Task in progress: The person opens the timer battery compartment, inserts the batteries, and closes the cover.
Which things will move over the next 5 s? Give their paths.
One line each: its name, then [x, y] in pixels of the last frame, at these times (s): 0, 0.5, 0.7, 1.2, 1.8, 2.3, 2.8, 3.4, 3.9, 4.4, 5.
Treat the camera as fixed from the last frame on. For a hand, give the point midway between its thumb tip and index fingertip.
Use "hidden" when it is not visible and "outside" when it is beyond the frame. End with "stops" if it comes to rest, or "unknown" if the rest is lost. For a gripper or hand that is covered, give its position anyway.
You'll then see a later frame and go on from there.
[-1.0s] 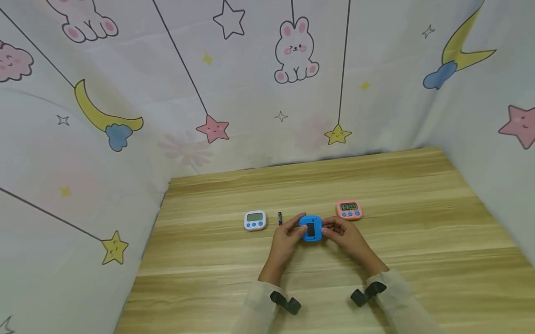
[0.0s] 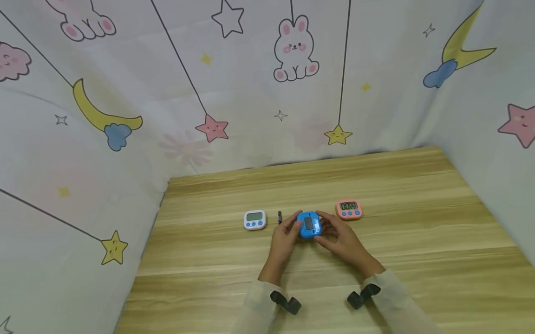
left hand: [296, 214] [297, 215] [302, 219] [304, 220] [302, 220] [301, 220] [301, 220] [299, 220] [294, 224] [288, 220] [264, 212]
right hand: [311, 223] [314, 221] [316, 221] [322, 212] [316, 217] [315, 217] [315, 218] [312, 219] [307, 225] [305, 221] [302, 219]

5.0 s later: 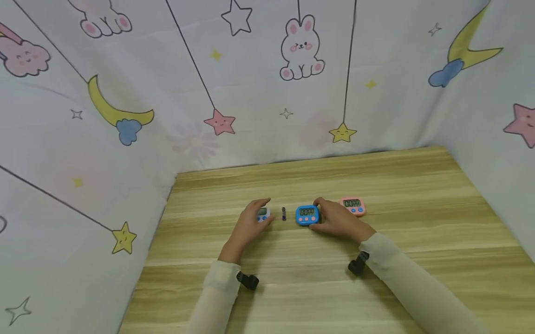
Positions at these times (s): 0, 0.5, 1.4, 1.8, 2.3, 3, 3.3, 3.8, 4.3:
white digital timer: [262, 214] [261, 214] [262, 214] [262, 209] [281, 213] [302, 220] stops
left hand: [268, 207] [262, 209] [263, 209] [261, 204] [279, 205] [302, 217] [303, 221] stops

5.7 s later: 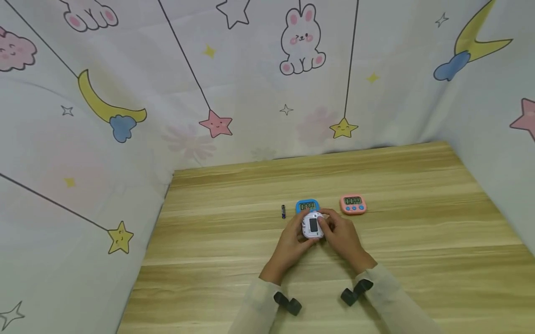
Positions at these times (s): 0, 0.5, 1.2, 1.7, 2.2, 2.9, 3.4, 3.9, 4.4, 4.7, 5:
white digital timer: [313, 225] [315, 226] [315, 226] [314, 225] [312, 223] [309, 221] [306, 219] [300, 216] [297, 214] stops
white battery cover: [321, 226] [322, 227] [322, 228] [322, 228] [322, 227] [320, 227] [317, 229] [312, 233] [311, 238] [310, 240] [309, 242]
left hand: [309, 223] [310, 224] [310, 223] [309, 222] [307, 221] [305, 219] [301, 217] [295, 214] [291, 212] stops
right hand: [312, 214] [313, 215] [316, 214] [316, 213] [316, 213] [315, 215] [313, 217] [309, 221] [304, 228] [302, 231] [302, 234]

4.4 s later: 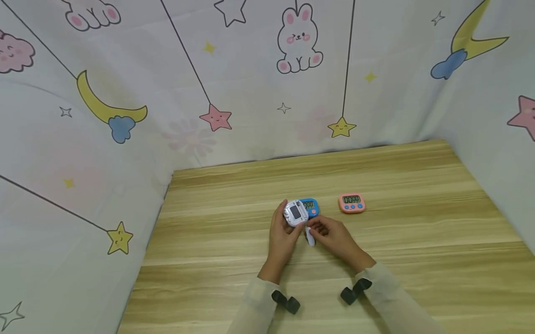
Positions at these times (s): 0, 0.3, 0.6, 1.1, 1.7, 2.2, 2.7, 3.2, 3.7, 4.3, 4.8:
white digital timer: [295, 212] [293, 212] [293, 212] [291, 211] [272, 203] [266, 203] [266, 202] [265, 202] [265, 201] [275, 202] [284, 207]
small black battery: [282, 210] [282, 210] [282, 210] [282, 210] [282, 210] [282, 210] [282, 210] [282, 209] [281, 207] [294, 205] [292, 210]
left hand: [290, 210] [288, 210] [287, 210] [285, 208] [267, 202] [261, 202] [260, 201] [260, 201] [260, 200] [270, 202] [279, 204]
right hand: [303, 227] [300, 230] [301, 233] [301, 233] [296, 228] [288, 212] [278, 206] [276, 207] [277, 207] [290, 207] [289, 210]

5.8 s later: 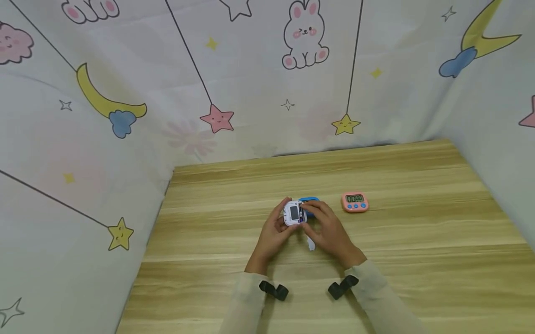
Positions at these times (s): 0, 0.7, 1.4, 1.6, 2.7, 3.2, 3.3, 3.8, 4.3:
right hand: [296, 213] [299, 210] [300, 211] [300, 211] [302, 211] [301, 212] [301, 214] [305, 228] [305, 236]

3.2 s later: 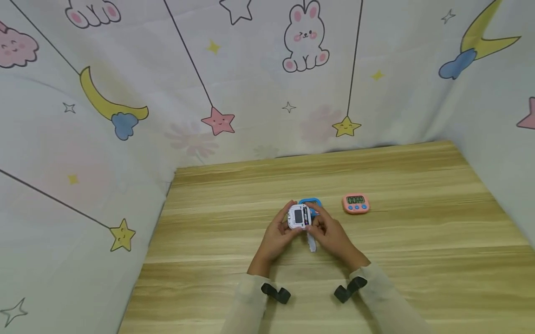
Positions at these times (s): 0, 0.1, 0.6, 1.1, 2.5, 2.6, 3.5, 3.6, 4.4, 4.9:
white digital timer: [299, 216] [299, 216] [295, 214] [296, 213] [296, 214] [296, 214] [301, 218] [303, 219] [309, 222] [310, 223]
white battery cover: [312, 243] [312, 243] [312, 243] [311, 241] [312, 241] [312, 239] [319, 222] stops
left hand: [292, 213] [291, 213] [288, 211] [288, 211] [289, 211] [289, 211] [293, 214] [295, 216] [302, 219] [303, 220]
right hand: [302, 214] [302, 215] [306, 229] [305, 238] [306, 239] [306, 237] [313, 221] stops

